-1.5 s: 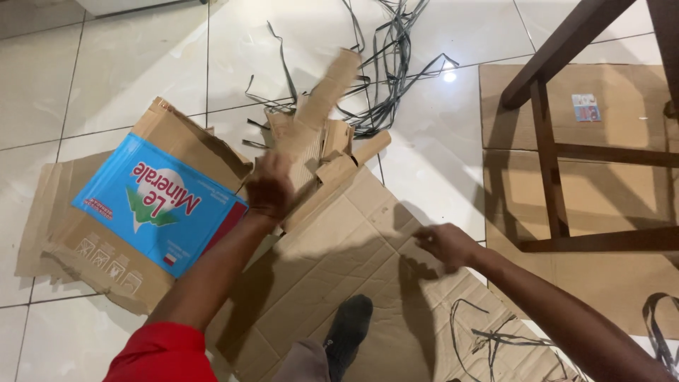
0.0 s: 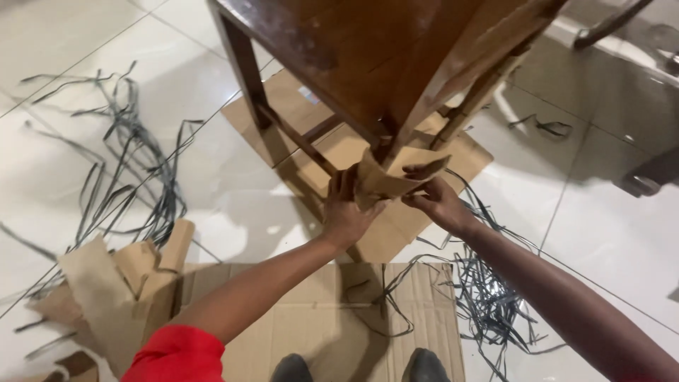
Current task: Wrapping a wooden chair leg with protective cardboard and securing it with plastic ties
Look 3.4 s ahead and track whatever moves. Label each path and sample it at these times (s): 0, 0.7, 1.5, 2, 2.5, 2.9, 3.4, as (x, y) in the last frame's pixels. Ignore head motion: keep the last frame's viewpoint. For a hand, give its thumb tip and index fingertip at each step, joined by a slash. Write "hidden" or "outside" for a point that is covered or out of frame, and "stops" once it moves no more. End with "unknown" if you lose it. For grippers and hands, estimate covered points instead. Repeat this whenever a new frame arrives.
brown cardboard strip: (395, 178) (390, 166) (393, 172) (401, 177) (387, 171) (387, 165) (385, 165)
left hand: (394, 199)/(366, 166) (399, 182)/(374, 168) (399, 192)/(377, 188) (399, 202)/(373, 173) (391, 185)/(365, 159) (413, 182)/(380, 128) (401, 182)/(395, 163)
right hand: (407, 200)/(403, 175) (397, 192)/(412, 155) (381, 197)/(397, 174) (389, 207)/(406, 192) (381, 195)/(395, 162) (380, 185)/(379, 167) (371, 194)/(374, 178)

